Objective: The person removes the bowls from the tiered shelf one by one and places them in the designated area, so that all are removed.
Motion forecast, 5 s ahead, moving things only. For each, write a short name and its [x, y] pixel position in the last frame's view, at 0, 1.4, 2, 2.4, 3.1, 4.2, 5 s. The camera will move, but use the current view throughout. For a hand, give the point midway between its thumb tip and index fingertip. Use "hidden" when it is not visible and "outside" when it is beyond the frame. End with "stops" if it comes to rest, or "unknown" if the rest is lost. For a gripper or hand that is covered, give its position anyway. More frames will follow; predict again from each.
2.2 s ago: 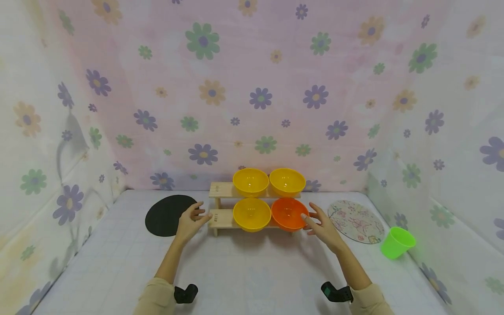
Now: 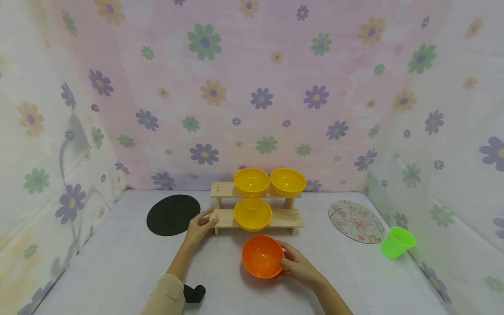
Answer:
orange plastic bowl: [263, 257] [221, 268] stops
yellow plastic bowl: [253, 214] [253, 214] [253, 214] [253, 214] [253, 214] [261, 229] [266, 248]
right hand: [280, 252] [249, 254] [281, 224] [278, 214] [271, 211] [279, 225] [283, 242]

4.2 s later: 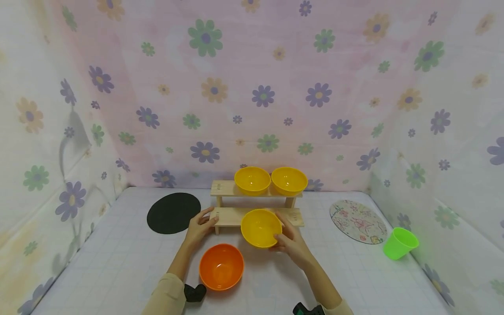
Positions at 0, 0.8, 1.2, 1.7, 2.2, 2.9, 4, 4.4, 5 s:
yellow plastic bowl: [261, 228] [266, 248] [266, 256] [265, 261] stops
right hand: [280, 224] [284, 242] [284, 249] [282, 252] [281, 250] [307, 209] [307, 179] [306, 179] [308, 183]

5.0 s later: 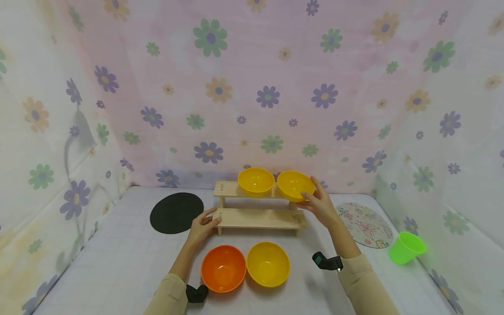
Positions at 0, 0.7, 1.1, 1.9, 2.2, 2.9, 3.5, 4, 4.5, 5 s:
yellow plastic bowl: [296, 186] [299, 203] [300, 218] [312, 242] [311, 247] [310, 257] [310, 260] stops
right hand: [313, 185] [315, 201] [316, 216] [326, 239] [326, 243] [326, 252] [325, 253] [332, 223] [312, 193] [294, 182]

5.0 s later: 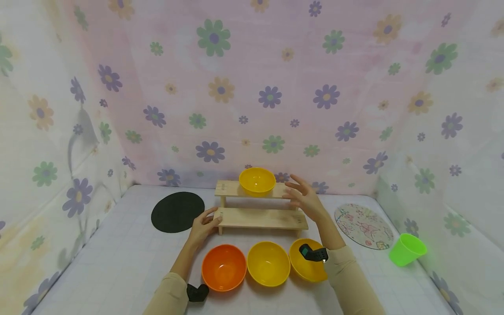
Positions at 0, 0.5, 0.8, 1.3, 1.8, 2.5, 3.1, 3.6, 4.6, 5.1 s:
yellow plastic bowl: [257, 182] [257, 182] [257, 182] [257, 183] [256, 186] [270, 197] [295, 207] [319, 217] [340, 236] [345, 243]
right hand: [295, 182] [283, 179] [278, 178] [275, 178] [274, 182] [289, 192] [314, 203] [340, 214] [361, 236] [365, 241]

